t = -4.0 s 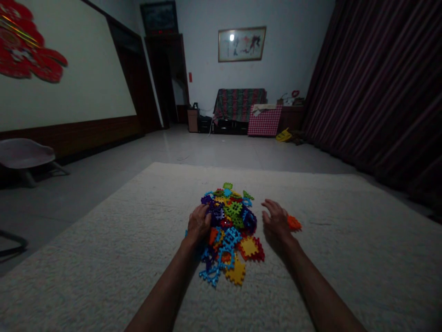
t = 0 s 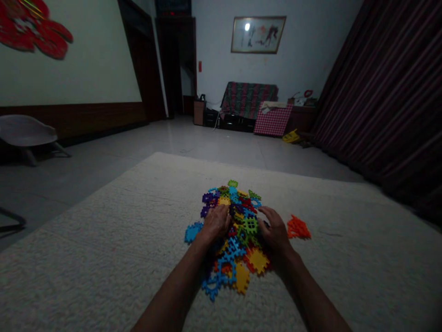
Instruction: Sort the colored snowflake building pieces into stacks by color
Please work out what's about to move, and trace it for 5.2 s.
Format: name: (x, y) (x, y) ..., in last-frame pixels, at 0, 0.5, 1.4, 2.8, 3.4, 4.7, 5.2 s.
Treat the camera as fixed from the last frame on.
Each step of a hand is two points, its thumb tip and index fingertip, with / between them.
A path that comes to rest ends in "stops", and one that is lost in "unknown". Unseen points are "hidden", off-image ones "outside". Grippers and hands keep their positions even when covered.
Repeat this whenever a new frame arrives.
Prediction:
pile of multicolored snowflake pieces: (230, 235) (226, 235) (227, 234) (233, 225) (233, 227) stops
left hand: (228, 215)/(230, 208) (208, 211)/(213, 208) (208, 214)/(214, 209) (225, 258)/(228, 242) (223, 253)/(229, 248) (214, 232)/(221, 227) (212, 234)/(220, 228)
right hand: (261, 219)/(258, 210) (230, 217)/(226, 214) (237, 218)/(232, 212) (255, 264)/(252, 244) (251, 251)/(248, 241) (243, 258)/(241, 247) (250, 245)/(245, 243)

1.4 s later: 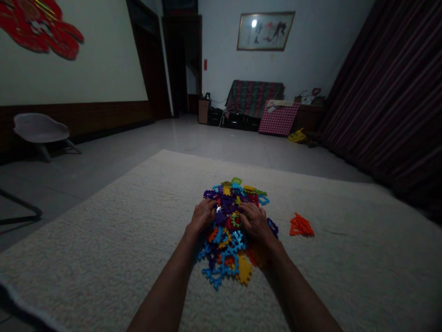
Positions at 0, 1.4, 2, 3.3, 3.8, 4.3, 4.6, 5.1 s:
pile of multicolored snowflake pieces: (231, 230) (245, 238) (244, 236) (243, 240) (244, 245) (239, 242) (240, 244) (243, 244)
orange triangular snowflake piece: hidden hidden hidden (249, 251) (252, 243) (309, 245) (316, 251) (316, 251)
left hand: (213, 209)/(219, 205) (229, 251)/(232, 236) (227, 246)/(232, 242) (218, 226)/(225, 222) (216, 228)/(224, 223) (222, 237)/(226, 235) (222, 241)/(225, 239) (228, 235)/(231, 234)
right hand: (240, 214)/(236, 208) (258, 259)/(255, 239) (254, 246)/(251, 236) (246, 252)/(244, 242) (253, 239)/(249, 238) (307, 236)/(310, 227) (248, 244)/(242, 237) (238, 245)/(235, 242)

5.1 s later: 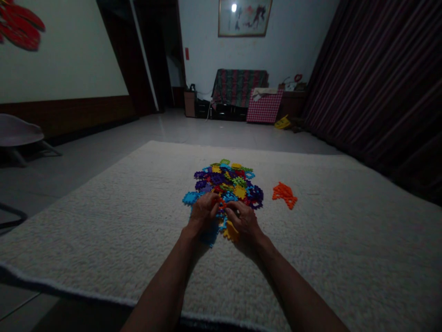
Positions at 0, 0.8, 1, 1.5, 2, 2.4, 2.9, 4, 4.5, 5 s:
orange snowflake piece: (222, 206) (277, 192) (277, 192) hidden hidden hidden hidden hidden hidden hidden
solid orange square piece: hidden (204, 205) (203, 201) (201, 192) (225, 203) (227, 207) (280, 186) hidden hidden hidden
left hand: (217, 203)/(220, 202) (198, 195)/(201, 191) (206, 202)/(203, 192) (198, 193)/(201, 187) (222, 202)/(225, 194) (219, 199)/(223, 199) (207, 195)/(211, 193) (212, 203)/(215, 200) (206, 199)/(210, 199) (206, 200)/(208, 199)
right hand: (227, 209)/(224, 208) (265, 192)/(265, 196) (245, 199)/(244, 197) (233, 209)/(227, 208) (228, 209)/(229, 202) (230, 210)/(234, 212) (275, 189)/(278, 193) (229, 213)/(229, 200) stops

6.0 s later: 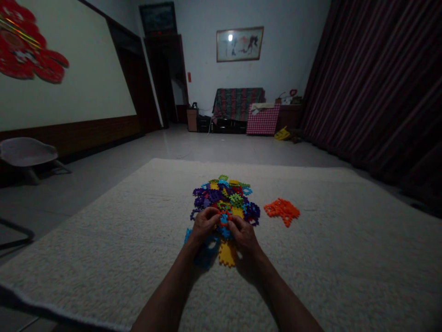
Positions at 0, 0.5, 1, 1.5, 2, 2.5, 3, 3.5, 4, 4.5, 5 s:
pile of multicolored snowflake pieces: (223, 207) (223, 207) (213, 216) (211, 214) (210, 216) (211, 217) (213, 217) (214, 219) stops
orange openwork snowflake piece: (224, 219) (270, 209) hidden hidden hidden hidden hidden hidden hidden hidden hidden
left hand: (220, 215)/(218, 214) (191, 211)/(193, 208) (200, 211)/(201, 206) (195, 207)/(198, 204) (193, 206)/(197, 203) (195, 206)/(197, 203) stops
right hand: (228, 222)/(226, 222) (261, 210)/(260, 211) (230, 217)/(234, 206) (207, 214)/(201, 206) (216, 204)/(210, 198) (215, 197)/(216, 190) (221, 205)/(218, 203) (209, 194)/(210, 193) (213, 198)/(213, 199) (212, 197)/(212, 199) (222, 191)/(218, 192)

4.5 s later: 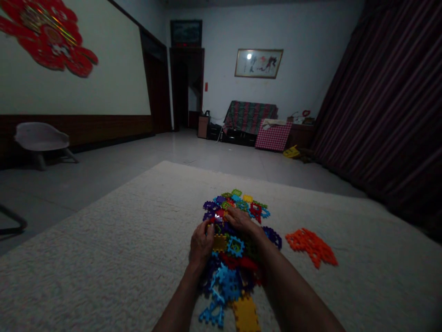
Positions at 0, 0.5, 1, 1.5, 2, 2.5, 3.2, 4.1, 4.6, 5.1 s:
pile of multicolored snowflake pieces: (235, 249) (233, 248) (234, 247) (233, 249) (237, 248) (235, 244) (234, 240) (237, 239) (233, 238) (232, 238)
orange square frame piece: hidden hidden hidden (235, 196) (296, 230) (308, 247) hidden hidden hidden hidden
left hand: (210, 226)/(211, 220) (211, 226)/(212, 222) (211, 226)/(213, 223) (211, 226)/(212, 223) (211, 224)/(211, 219) (213, 258)/(209, 238) (224, 293)/(220, 256) (223, 219)/(226, 224) (216, 216)/(220, 217) (216, 219)/(220, 220)
right hand: (225, 215)/(225, 216) (236, 209)/(231, 209) (231, 207)/(228, 207) (240, 197)/(235, 200) (301, 226)/(297, 225) (257, 296)/(256, 261) (239, 331)/(238, 274) (242, 298)/(239, 264) stops

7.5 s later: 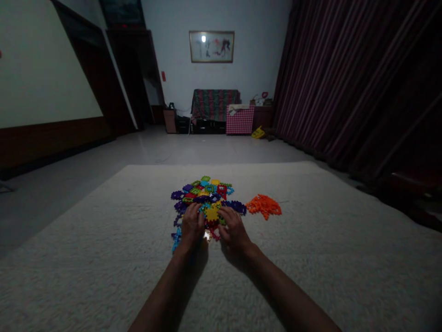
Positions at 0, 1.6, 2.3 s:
pile of multicolored snowflake pieces: (205, 208) (200, 216) (200, 216)
stack of orange snowflake pieces: (264, 206) (267, 214) (269, 213)
left hand: (200, 213)/(203, 206) (242, 224)/(245, 223) (239, 215)/(242, 212)
right hand: (221, 225)/(216, 212) (272, 203)/(271, 199) (253, 210)/(250, 199)

